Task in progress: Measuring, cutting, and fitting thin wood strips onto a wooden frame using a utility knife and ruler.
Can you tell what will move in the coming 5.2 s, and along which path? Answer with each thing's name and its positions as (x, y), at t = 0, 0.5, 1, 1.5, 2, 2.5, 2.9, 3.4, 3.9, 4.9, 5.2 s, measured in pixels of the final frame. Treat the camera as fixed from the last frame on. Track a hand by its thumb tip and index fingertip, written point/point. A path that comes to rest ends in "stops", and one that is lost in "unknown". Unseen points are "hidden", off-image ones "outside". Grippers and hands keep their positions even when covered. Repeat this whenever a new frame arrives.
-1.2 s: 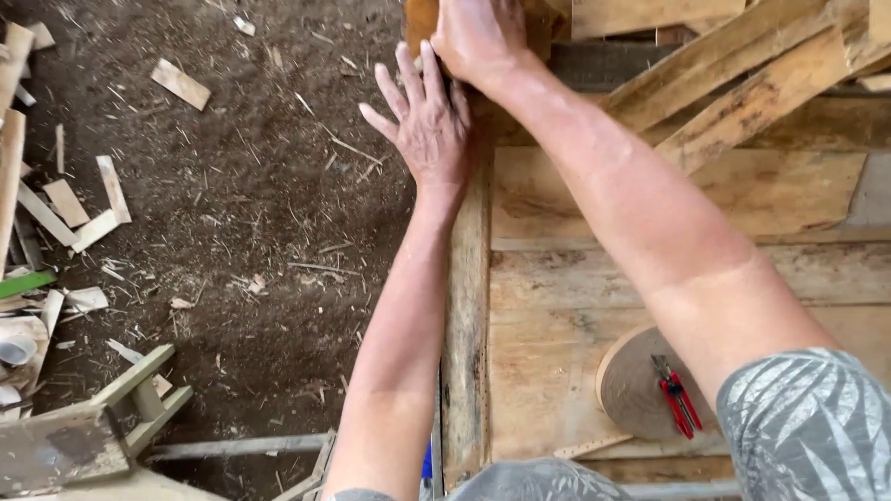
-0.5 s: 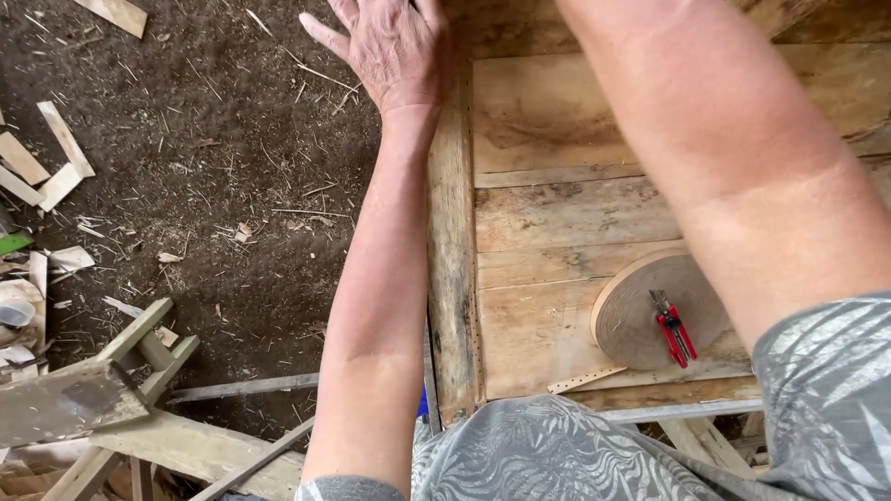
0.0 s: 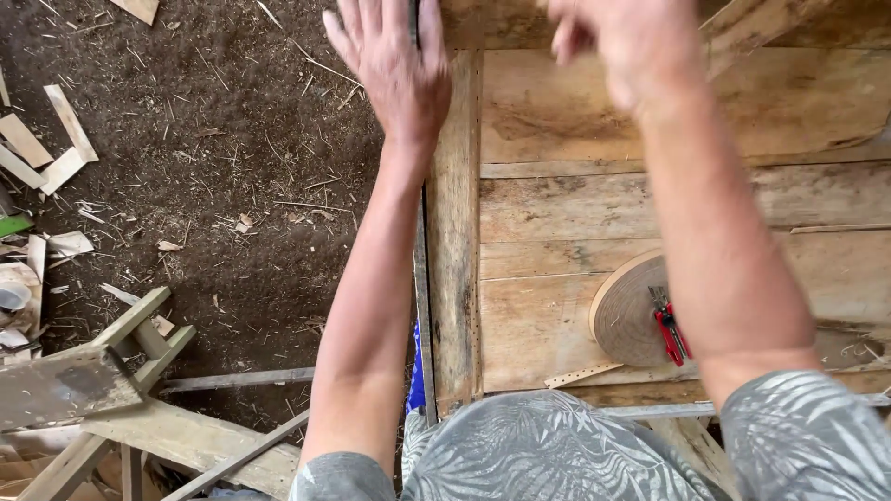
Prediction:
short piece of perforated tan veneer tape: hidden (484, 161) (483, 174) (489, 173) (489, 176) (484, 176) (474, 173) (484, 177) (494, 178) stops
left hand: (427, 1)/outside (468, 155)/(436, 120) (470, 149)/(421, 109) (471, 148)/(420, 107) (475, 148)/(423, 106) (472, 155)/(422, 103) (460, 153)/(423, 102) (471, 161)/(419, 99) (477, 174)/(423, 98) (467, 189)/(420, 116) (468, 193)/(419, 118)
right hand: outside (501, 174)/(504, 179) (492, 181)/(496, 188) (497, 173)/(502, 189) (498, 177)/(509, 195) (479, 228)/(481, 182) (465, 236)/(471, 180) (476, 249)/(477, 192) (498, 225)/(503, 186) (502, 202)/(501, 174) (483, 214)/(487, 203)

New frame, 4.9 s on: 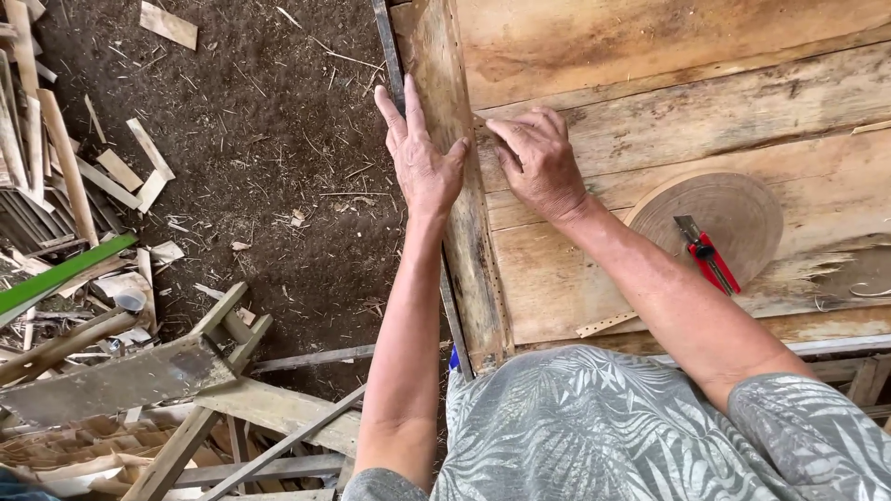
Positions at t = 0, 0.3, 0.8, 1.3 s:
right hand: (499, 150)/(489, 120) (475, 163)/(479, 151) (479, 168)/(475, 150) (472, 182)/(470, 175)

